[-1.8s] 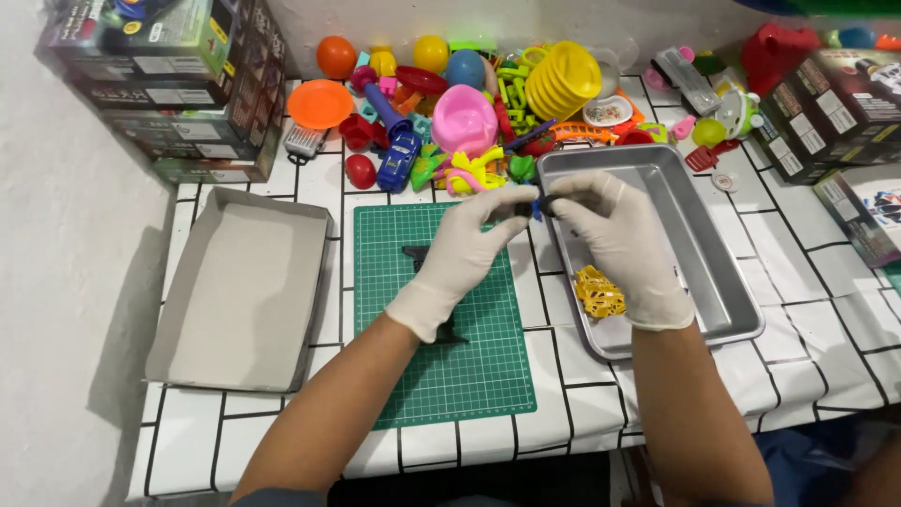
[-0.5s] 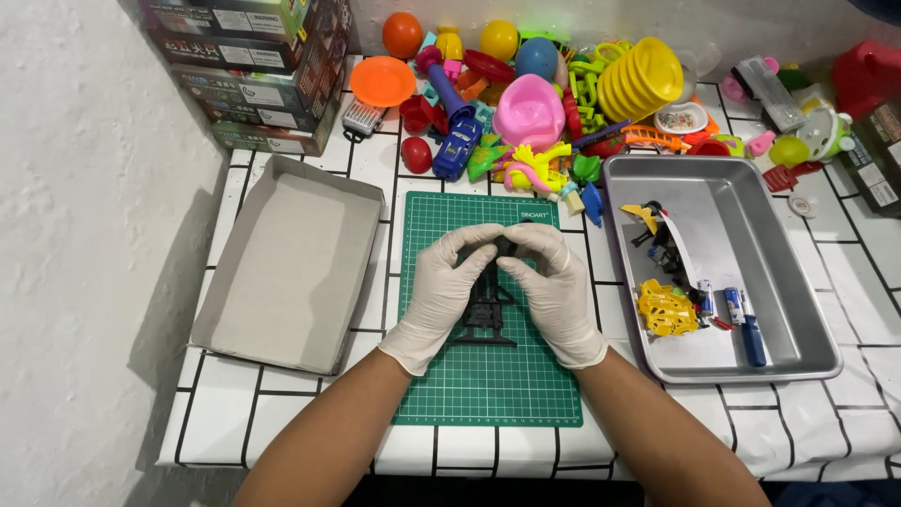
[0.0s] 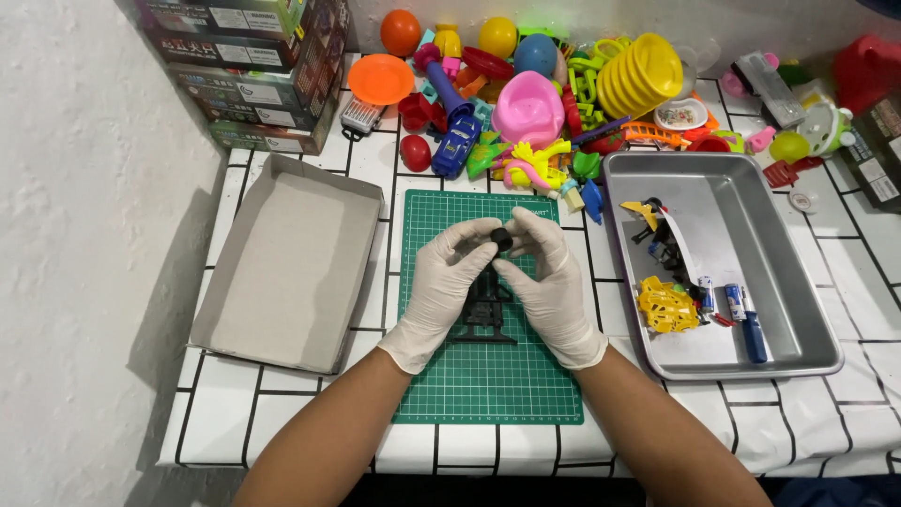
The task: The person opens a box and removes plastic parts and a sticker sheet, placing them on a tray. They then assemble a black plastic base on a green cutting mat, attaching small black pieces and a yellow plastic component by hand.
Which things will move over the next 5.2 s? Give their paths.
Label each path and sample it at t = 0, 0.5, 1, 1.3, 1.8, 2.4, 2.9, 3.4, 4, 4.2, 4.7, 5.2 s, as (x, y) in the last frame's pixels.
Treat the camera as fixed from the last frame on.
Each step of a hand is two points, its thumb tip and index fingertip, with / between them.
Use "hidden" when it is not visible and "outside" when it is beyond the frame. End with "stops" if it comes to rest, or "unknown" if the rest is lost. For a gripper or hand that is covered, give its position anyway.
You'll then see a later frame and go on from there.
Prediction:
small black wheel: (501, 239) (507, 243) (505, 246) (506, 248) (501, 247) (527, 204) (523, 211) stops
left hand: (501, 244)/(498, 221) (508, 253)/(504, 229) (509, 250)/(508, 232) (519, 250)/(516, 233) (499, 247)/(501, 223) (464, 221)/(469, 202) (459, 220)/(470, 202) (459, 220)/(472, 204) (474, 229)/(485, 210) (514, 245)/(522, 230) (674, 254)/(672, 250) (667, 242)/(665, 245)
right hand: (494, 258)/(516, 212) (509, 253)/(512, 233) (508, 253)/(509, 240) (510, 255)/(511, 242) (506, 251)/(509, 234) (529, 209)/(532, 194) (531, 225)/(523, 199) (522, 228)/(516, 202) (530, 232)/(531, 205) (621, 241)/(616, 236) (676, 291)/(673, 266) (680, 278)/(676, 266)

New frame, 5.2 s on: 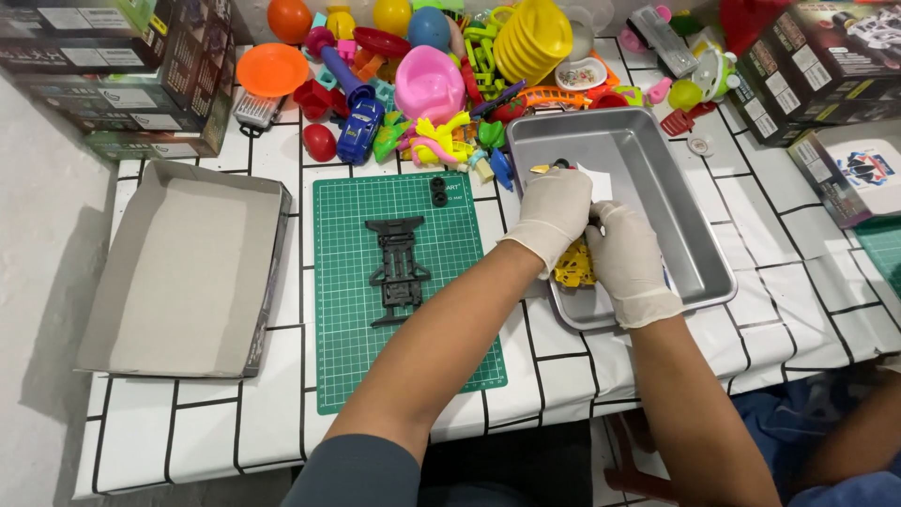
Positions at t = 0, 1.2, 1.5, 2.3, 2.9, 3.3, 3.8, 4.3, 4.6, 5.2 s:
small black wheel: hidden hidden (475, 180) (372, 223) (368, 216) (369, 215) (371, 220) (378, 220) (381, 213) (381, 211)
small black wheel hub: hidden (602, 224) (620, 192) (442, 219) (392, 215) hidden hidden hidden hidden hidden
sticker sheet: (598, 187) (591, 191) (552, 206) stops
left hand: (574, 197)/(573, 200) (571, 181)/(563, 180) (489, 188)/(490, 168) (391, 225)/(390, 204) (382, 215)/(381, 201) (382, 215)/(379, 203) (385, 217)/(383, 208) (390, 216)/(388, 212) (403, 222)/(392, 198) (391, 219)/(386, 195)
right hand: (589, 229)/(584, 218) (609, 223)/(607, 216) (624, 197)/(623, 183) (447, 214)/(437, 197) (403, 218)/(392, 200) (389, 229)/(394, 199) (389, 233)/(395, 204) (391, 234)/(401, 209) (395, 228)/(408, 195) (401, 219)/(400, 203)

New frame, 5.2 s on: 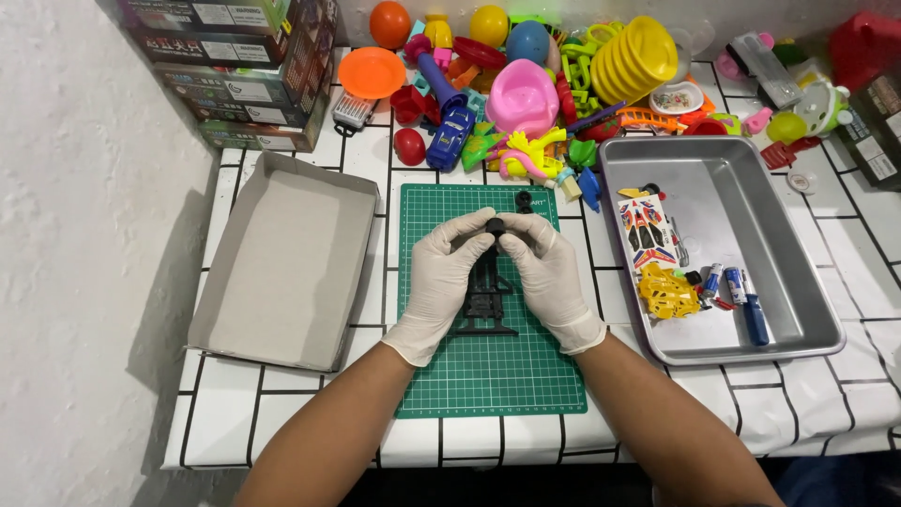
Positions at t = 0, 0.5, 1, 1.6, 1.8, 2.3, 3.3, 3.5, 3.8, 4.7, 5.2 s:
small black wheel: (496, 225) (496, 226) (497, 230) (493, 228) (499, 236) (546, 208) stops
small black wheel hub: (693, 277) (693, 277) (693, 277) (693, 277) (693, 277) (693, 277) (693, 277) (693, 277) (693, 277) (712, 274) (629, 244)
left hand: (491, 232)/(487, 207) (496, 232)/(490, 210) (501, 233)/(496, 215) (494, 231)/(484, 205) (500, 237)/(497, 218) (440, 208)/(452, 193) (465, 221)/(476, 207) (517, 231)/(524, 217) (644, 204)/(649, 199) (655, 167)/(653, 171) (561, 222)/(569, 193)
right hand: (498, 233)/(497, 216) (503, 231)/(497, 219) (502, 235)/(499, 222) (521, 221)/(505, 213) (507, 232)/(500, 223) (542, 214)/(553, 193) (540, 224)/(552, 195) (577, 242)/(577, 213) (708, 263)/(708, 247) (710, 279)/(707, 258) (632, 247)/(617, 214)

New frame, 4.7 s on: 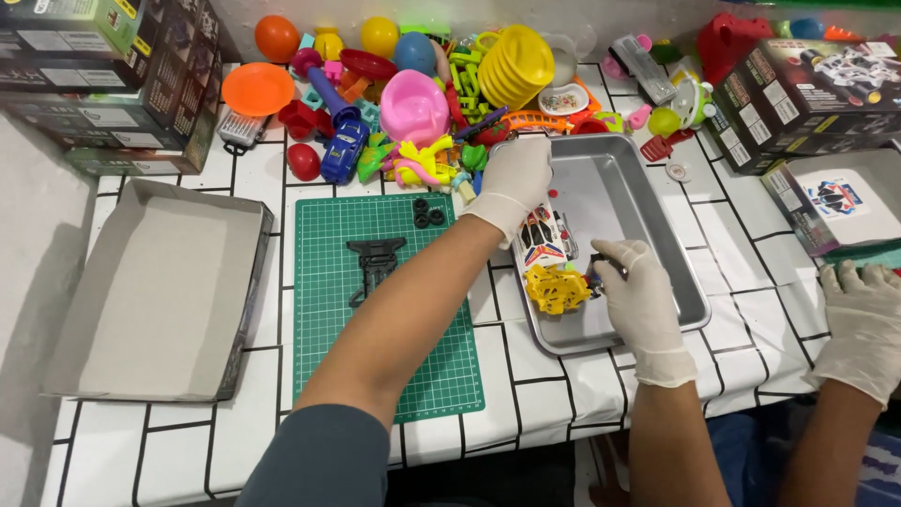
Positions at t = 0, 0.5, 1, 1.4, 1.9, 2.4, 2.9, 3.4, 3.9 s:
small black wheel: hidden (437, 224) (373, 232) (378, 231) (382, 234) stops
small black wheel hub: (597, 261) (492, 243) (388, 227) (385, 233) hidden hidden hidden hidden hidden
left hand: (542, 164)/(543, 167) (439, 224)/(445, 196) (368, 232)/(373, 215) (376, 236)/(379, 222) (377, 237)/(376, 214) (381, 243)/(377, 220) (385, 248)/(382, 221) (376, 246)/(376, 218) (380, 242)/(381, 224)
right hand: (596, 266)/(593, 246) (495, 244)/(482, 214) (385, 234)/(392, 212) (383, 242)/(392, 216) (378, 246)/(385, 219) (381, 251)/(387, 223) (376, 250)/(388, 218) (382, 249)/(388, 225) (388, 246)/(391, 234)

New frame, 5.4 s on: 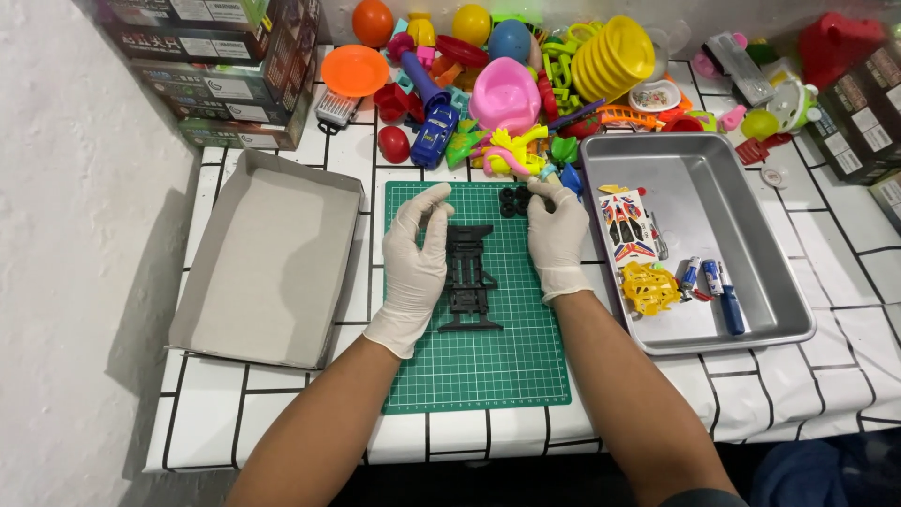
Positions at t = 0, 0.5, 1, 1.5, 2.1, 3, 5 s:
right hand: (533, 197)/(532, 182) (527, 209)/(529, 182) (520, 214)/(530, 188) (502, 216)/(519, 186) (502, 215)/(493, 190) (509, 209)/(505, 191) (523, 209)/(519, 194)

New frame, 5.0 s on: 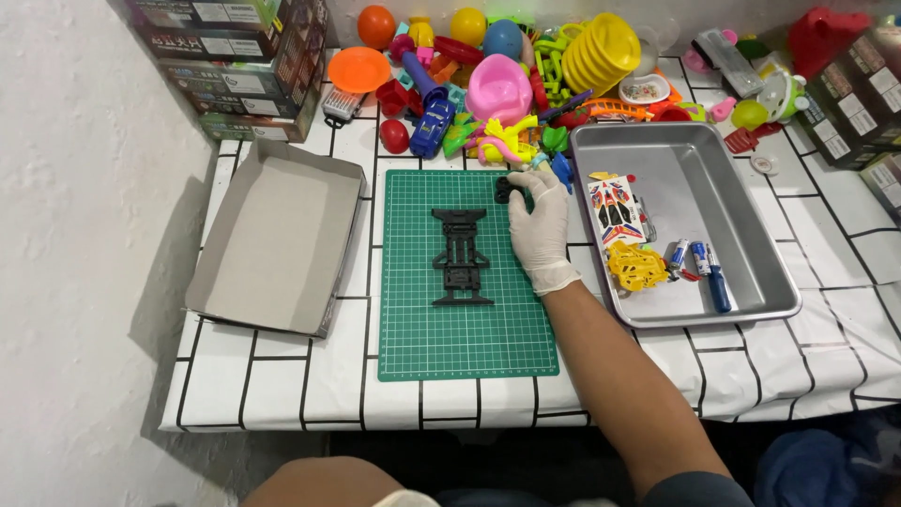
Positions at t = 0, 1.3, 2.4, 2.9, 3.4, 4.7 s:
right hand: (513, 193)/(508, 179) (453, 235)/(453, 233) (458, 240)/(465, 216) (449, 241)/(449, 239) (494, 212)/(484, 200) (425, 264)/(434, 252)

